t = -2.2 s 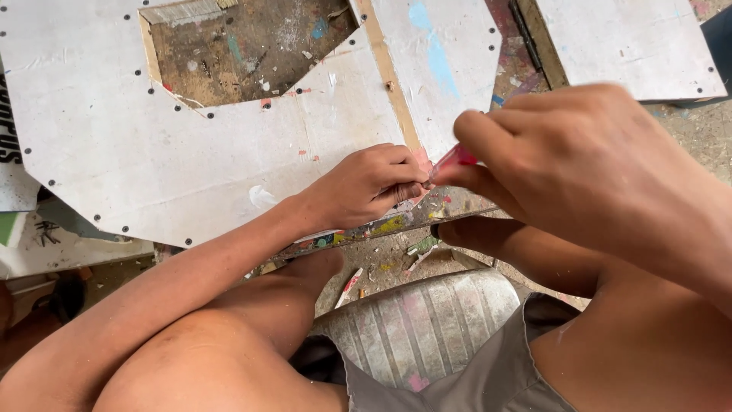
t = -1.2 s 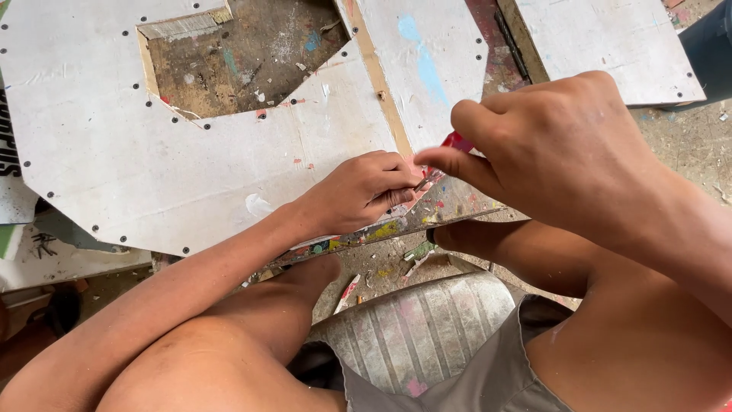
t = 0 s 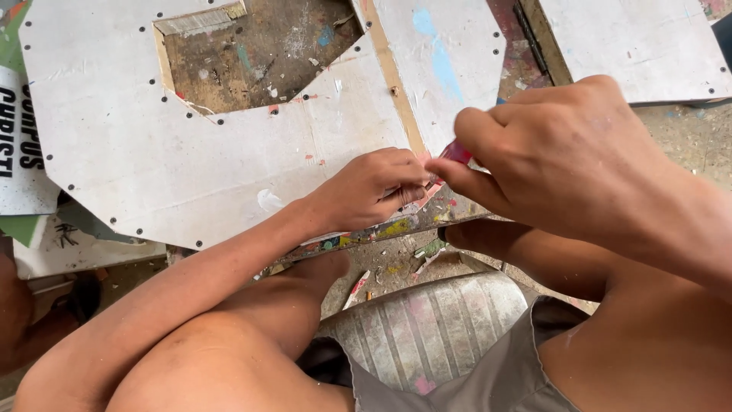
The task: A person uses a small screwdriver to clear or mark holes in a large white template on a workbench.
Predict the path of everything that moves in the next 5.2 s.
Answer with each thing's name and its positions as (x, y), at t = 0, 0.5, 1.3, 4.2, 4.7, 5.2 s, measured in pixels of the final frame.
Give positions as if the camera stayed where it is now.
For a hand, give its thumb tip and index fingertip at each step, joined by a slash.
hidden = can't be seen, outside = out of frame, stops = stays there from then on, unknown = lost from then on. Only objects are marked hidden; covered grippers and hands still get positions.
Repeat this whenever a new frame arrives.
red-handled screwdriver: (451, 157) (457, 179) (462, 145) (457, 132) (456, 132) (461, 139)
left hand: (426, 190)/(419, 198) (517, 194)/(505, 195) (494, 118)/(452, 169) (500, 123)/(473, 147) (468, 82)/(474, 139) (507, 83)/(444, 161)
right hand: (437, 161)/(492, 151) (440, 144)/(511, 145) (517, 70)/(548, 88) unknown

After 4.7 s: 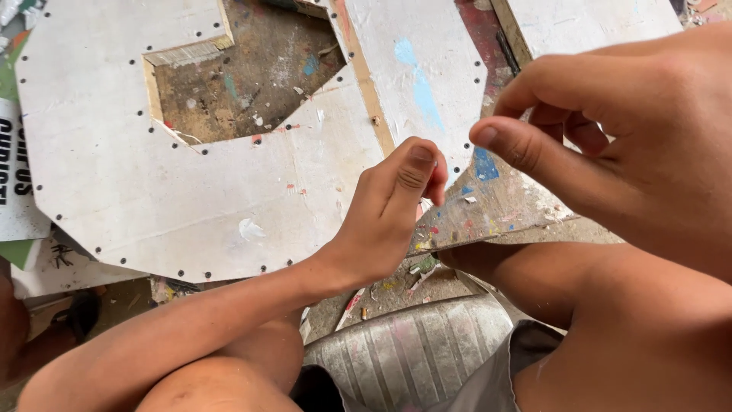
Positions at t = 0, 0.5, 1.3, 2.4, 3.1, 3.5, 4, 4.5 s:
red-handled screwdriver: (419, 189) (422, 198) (418, 220) (405, 209) (408, 175) (412, 205) (423, 208) (428, 207)
left hand: (424, 144)/(440, 191) (462, 147)/(408, 215) (465, 195)/(426, 222) (451, 201)/(442, 196) (440, 173)/(452, 178) (439, 168)/(407, 221) (455, 193)/(401, 210) (465, 223)/(409, 217)

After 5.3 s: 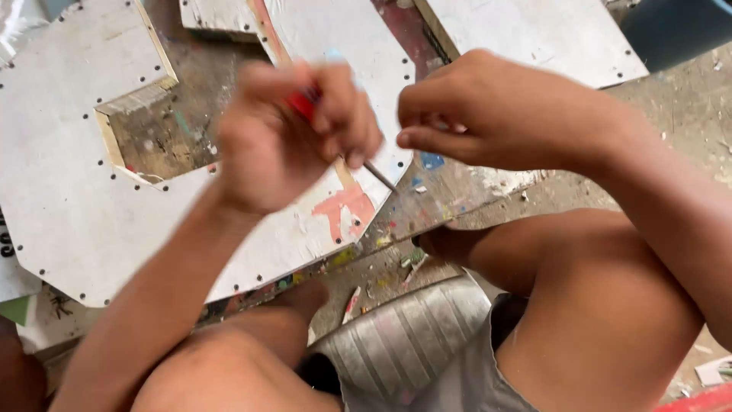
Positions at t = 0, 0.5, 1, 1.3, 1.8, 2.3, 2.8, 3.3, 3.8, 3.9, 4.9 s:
red-handled screwdriver: (332, 132) (395, 98) (428, 88) (426, 78) (598, 49) (620, 64) (625, 73) (585, 28) (363, 128) (350, 142) (359, 137)
large white wooden cut-out template: (309, 109) (309, 109) (309, 109) (309, 109) (314, 105) (308, 108) (298, 119) (293, 120) (271, 115) stops
left hand: (320, 104)/(338, 156) (392, 200)/(352, 117) (381, 234)/(374, 177) (375, 211)/(351, 161) (250, 137)/(233, 170) (254, 137)/(228, 175) (240, 147)/(219, 182) (240, 152)/(228, 162) (347, 201)/(347, 199) (356, 230)/(356, 220) (331, 194)/(342, 193)
right hand: (401, 153)/(420, 151) (393, 122)/(426, 134) (421, 113)/(435, 133) (419, 103)/(430, 120) (576, 64)/(591, 83) (599, 76)/(613, 90) (601, 72)/(635, 83) (574, 64)/(595, 66) (360, 130)/(374, 135) (348, 153)/(366, 148) (363, 145)/(359, 144)

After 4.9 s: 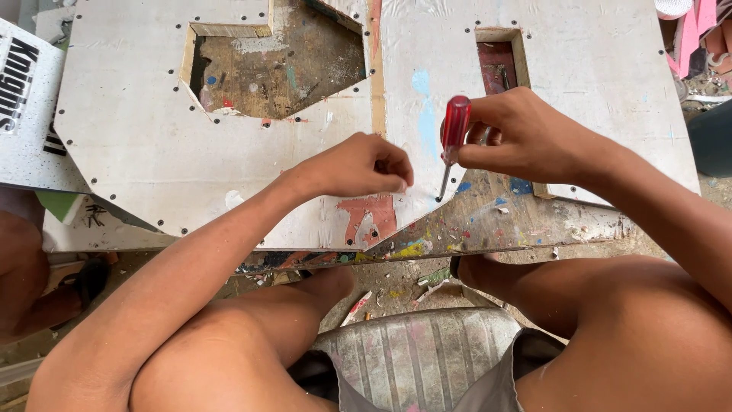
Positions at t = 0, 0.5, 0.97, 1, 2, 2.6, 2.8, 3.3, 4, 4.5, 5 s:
red-handled screwdriver: (453, 142) (459, 150) (463, 156) (463, 159) (471, 158) (474, 161) (475, 161) (466, 157) (464, 167) (456, 172) (455, 172)
left hand: (400, 182)/(408, 183) (448, 128)/(481, 131) (444, 143)/(462, 153) (449, 147)/(463, 151) (450, 147)/(473, 153) (461, 156)/(474, 153) (461, 155)/(475, 155) (496, 93)/(527, 84) (533, 72)/(527, 73) (526, 76)/(512, 96) (506, 106)/(518, 115)
right hand: (456, 152)/(448, 148) (458, 168)/(480, 167) (459, 183)/(473, 178) (458, 184)/(473, 179) (453, 185)/(476, 177) (458, 188)/(485, 181) (459, 191)/(487, 182) (466, 124)/(453, 137) (474, 93)/(464, 150) (453, 135)/(473, 142) (447, 122)/(464, 146)

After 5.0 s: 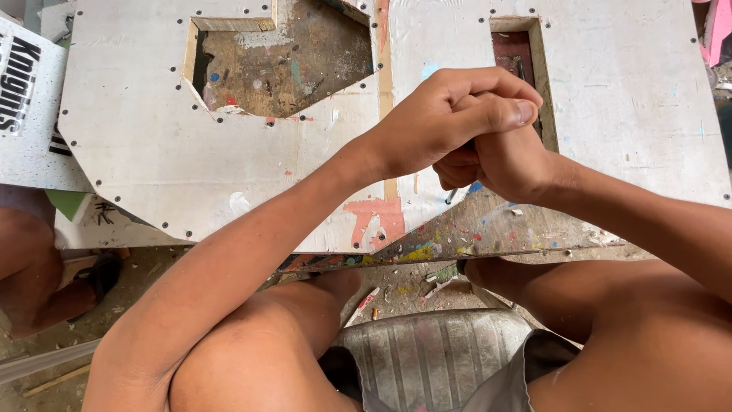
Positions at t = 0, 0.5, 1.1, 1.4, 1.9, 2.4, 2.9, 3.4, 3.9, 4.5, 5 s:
red-handled screwdriver: (467, 177) (466, 177) (463, 176) (459, 177) (471, 170) (484, 164) (495, 162) (507, 160) (503, 158) (496, 165) (491, 168)
left hand: (524, 110)/(536, 117) (515, 104)/(521, 123) (507, 103)/(497, 126) (502, 111)/(478, 135) (506, 133)/(473, 143) (432, 136)/(435, 149) (420, 161)/(433, 163) (412, 157)/(433, 164) (387, 125)/(404, 126) (380, 142)/(395, 126) (380, 131)/(381, 136)
right hand: (458, 124)/(476, 149) (455, 128)/(482, 142) (443, 131)/(450, 153) (435, 144)/(431, 167) (445, 171)/(484, 162) (481, 101)/(472, 151) (415, 181)/(458, 247) (547, 72)/(544, 153) (550, 63)/(546, 145) (503, 107)/(524, 168) (467, 119)/(505, 178)

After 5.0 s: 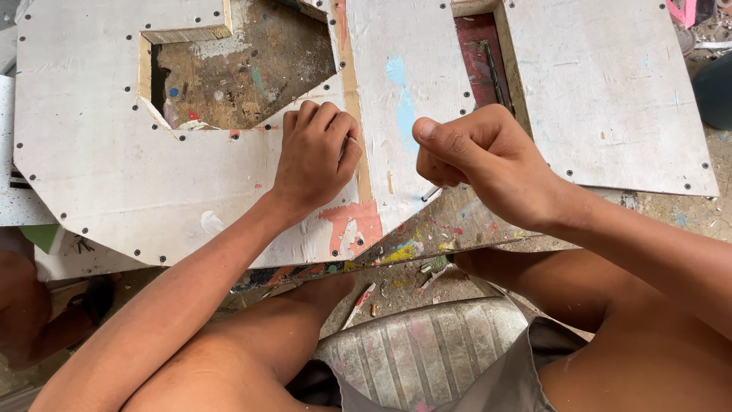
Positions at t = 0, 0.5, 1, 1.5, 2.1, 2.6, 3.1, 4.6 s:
red-handled screwdriver: (451, 174) (445, 175) (443, 175) (430, 171) (427, 159) (436, 171) stops
left hand: (347, 135)/(348, 141) (342, 129)/(343, 139) (343, 129)/(350, 136) (341, 124)/(342, 127) (336, 122)/(337, 130) (340, 122)/(338, 129) (344, 123)/(342, 126) (344, 127)/(344, 131)
right hand: (419, 125)/(467, 182) (423, 95)/(463, 179) (449, 103)/(451, 182) (410, 68)/(456, 163) (404, 108)/(411, 147) (387, 111)/(442, 174) (415, 90)/(451, 172) (406, 108)/(416, 159)

